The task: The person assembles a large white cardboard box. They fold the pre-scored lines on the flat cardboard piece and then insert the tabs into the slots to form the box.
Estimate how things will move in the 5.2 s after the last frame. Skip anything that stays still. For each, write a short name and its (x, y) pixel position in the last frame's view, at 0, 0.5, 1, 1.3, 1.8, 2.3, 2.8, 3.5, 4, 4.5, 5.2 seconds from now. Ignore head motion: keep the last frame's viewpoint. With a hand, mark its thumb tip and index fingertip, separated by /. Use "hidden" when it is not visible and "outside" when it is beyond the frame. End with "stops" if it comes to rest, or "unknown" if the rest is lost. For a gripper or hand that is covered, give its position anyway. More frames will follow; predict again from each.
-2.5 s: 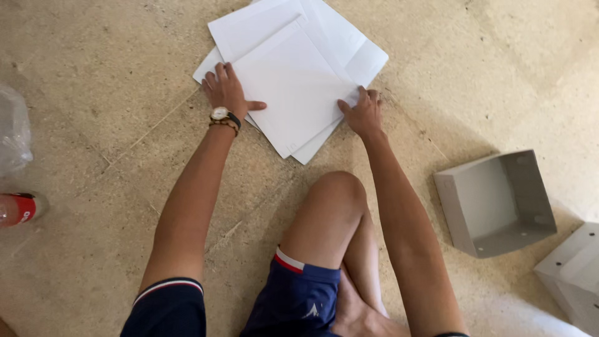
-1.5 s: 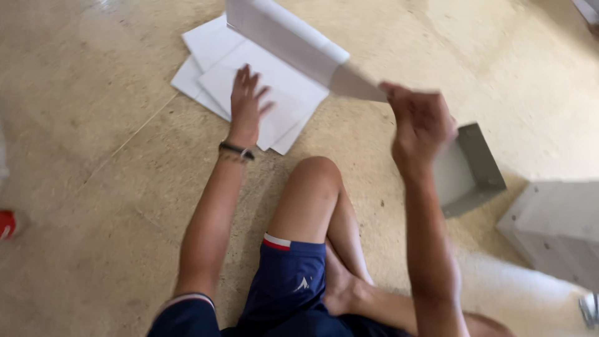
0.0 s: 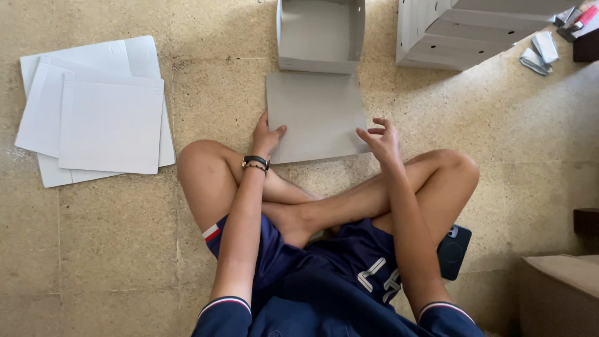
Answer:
left hand: (287, 124)/(271, 106) (322, 148)/(322, 124) (321, 148)/(334, 121) (321, 147)/(333, 120) (321, 147)/(333, 118) (323, 143)/(332, 119) (355, 112)/(366, 90) (347, 113)/(352, 90) (347, 109)/(350, 89) (341, 140)/(323, 108) (335, 147)/(310, 117)
right hand: (357, 129)/(377, 120) (353, 135)/(363, 131) (349, 132)/(363, 112) (354, 118)/(359, 117) (343, 130)/(355, 112) (330, 123)/(350, 117) (330, 135)/(353, 116) (319, 160)/(349, 136) (326, 158)/(344, 133) (360, 142)/(363, 142) (358, 147)/(377, 141)

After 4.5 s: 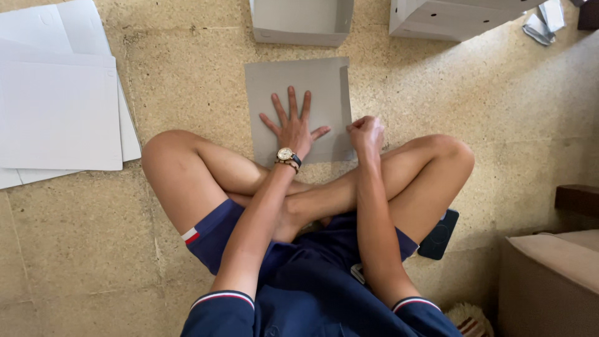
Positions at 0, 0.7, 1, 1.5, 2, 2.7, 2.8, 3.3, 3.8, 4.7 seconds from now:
white and grey pre-scored cardboard sheet: (299, 110) (295, 115) (290, 107) (290, 121) (294, 117) (325, 127) (325, 129) (324, 134) (320, 131) (319, 128)
left hand: (328, 130)/(308, 93) (322, 138)/(293, 106) (321, 124)/(283, 100) (319, 158)/(285, 133) (339, 154)/(318, 140) (318, 157)/(299, 110) (317, 157)/(298, 111) (314, 156)/(297, 101) (313, 130)/(313, 84) (314, 131)/(324, 86)
right hand: (349, 128)/(353, 128) (347, 136)/(367, 127) (341, 140)/(343, 138) (334, 132)/(342, 127) (329, 107)/(342, 96) (334, 85)/(324, 79) (331, 88)/(322, 82) (327, 100)/(320, 91) (324, 110)/(345, 87) (323, 110)/(341, 86)

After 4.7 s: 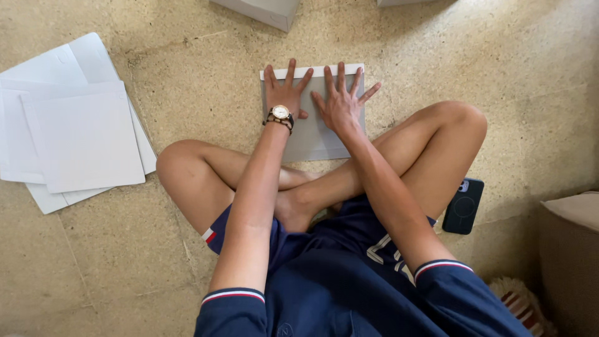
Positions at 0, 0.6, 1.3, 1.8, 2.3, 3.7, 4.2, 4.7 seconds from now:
white and grey pre-scored cardboard sheet: (313, 112) (318, 109) (327, 101) (321, 111) (321, 112) (319, 117) (319, 110) (321, 96)
left hand: (310, 116)/(311, 69) (301, 118)/(326, 69) (320, 121)/(281, 97) (293, 75)/(299, 59) (291, 68)/(290, 73) (317, 95)/(312, 73) (317, 97)/(326, 78) (313, 93)/(297, 72)
right hand: (312, 93)/(327, 66) (361, 86)/(390, 65) (335, 63)/(337, 51) (316, 70)/(317, 67) (331, 69)/(324, 61) (338, 100)/(340, 78) (342, 66)/(362, 53) (345, 70)/(361, 49)

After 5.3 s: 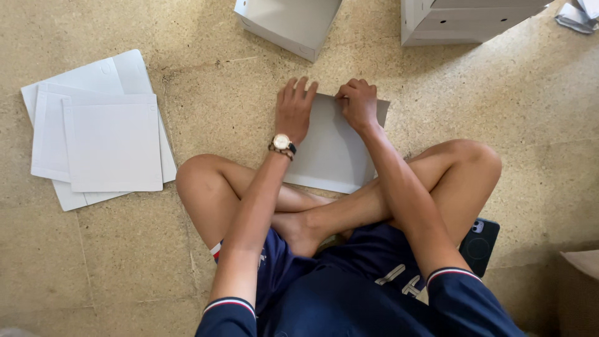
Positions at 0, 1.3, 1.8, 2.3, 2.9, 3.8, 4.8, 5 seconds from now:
white and grey pre-scored cardboard sheet: (333, 140) (329, 143) (330, 141) (328, 135) (349, 130) (340, 127) (277, 95) (285, 98)
left hand: (304, 103)/(313, 89) (317, 110)/(323, 103) (321, 110)/(330, 98) (320, 116)/(342, 96) (328, 128)/(312, 110) (300, 129)/(291, 115) (301, 155)/(288, 155) (302, 184)/(294, 168)
right hand: (340, 100)/(339, 101) (335, 126)/(345, 107) (347, 114)/(344, 104) (351, 91)/(372, 81) (361, 94)/(359, 91) (317, 83)/(310, 81) (305, 146)/(299, 144) (322, 143)/(316, 146)

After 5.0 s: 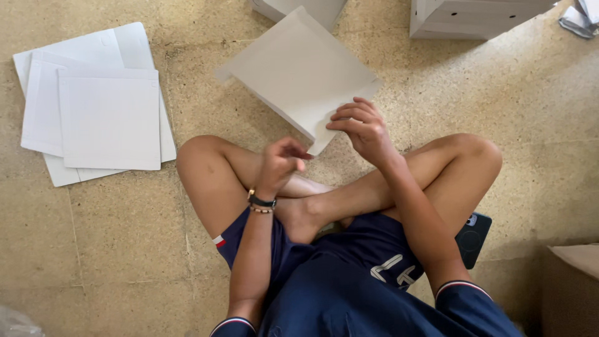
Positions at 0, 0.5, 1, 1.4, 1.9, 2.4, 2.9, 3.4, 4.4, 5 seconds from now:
white and grey pre-scored cardboard sheet: (299, 78) (305, 108) (288, 105) (276, 106) (285, 102) (287, 92) (302, 83) (304, 84) (328, 80) (324, 79)
left hand: (310, 166)/(303, 150) (320, 142)/(318, 140) (313, 142)/(312, 141) (307, 139)/(305, 137) (301, 137)/(303, 138) (294, 138)/(300, 138) (296, 130)/(280, 132) (287, 127)/(271, 125) (295, 125)/(283, 107) (304, 132)/(293, 116)
right hand: (335, 124)/(329, 127) (331, 153)/(332, 148) (322, 143)/(322, 140) (321, 133)/(318, 135) (317, 134)/(320, 131) (317, 138)/(319, 137) (317, 126)/(318, 123) (313, 127)/(318, 123) (311, 125)/(298, 123) (313, 126)/(302, 130)

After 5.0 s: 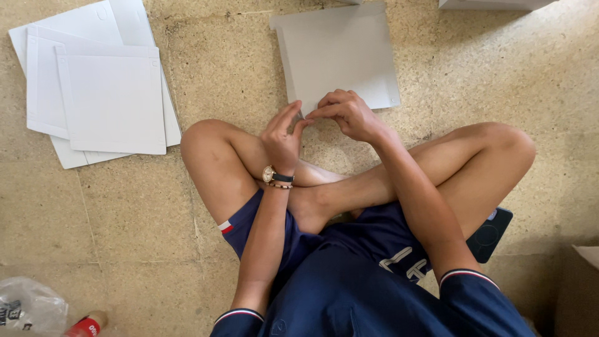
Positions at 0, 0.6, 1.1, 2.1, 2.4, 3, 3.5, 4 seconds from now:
white and grey pre-scored cardboard sheet: (337, 59) (347, 58) (360, 58) (363, 59) (362, 58) (369, 60) stops
left hand: (314, 119)/(302, 102) (321, 120)/(317, 104) (322, 116)/(312, 105) (327, 116)/(317, 112) (327, 115)/(318, 109) (325, 110)/(315, 105) stops
right hand: (324, 113)/(311, 117) (314, 118)/(317, 116) (329, 115)/(329, 115) (332, 115)/(331, 111) (331, 114)/(330, 111) (337, 114)/(333, 107) (334, 114)/(335, 110) (331, 114)/(331, 111)

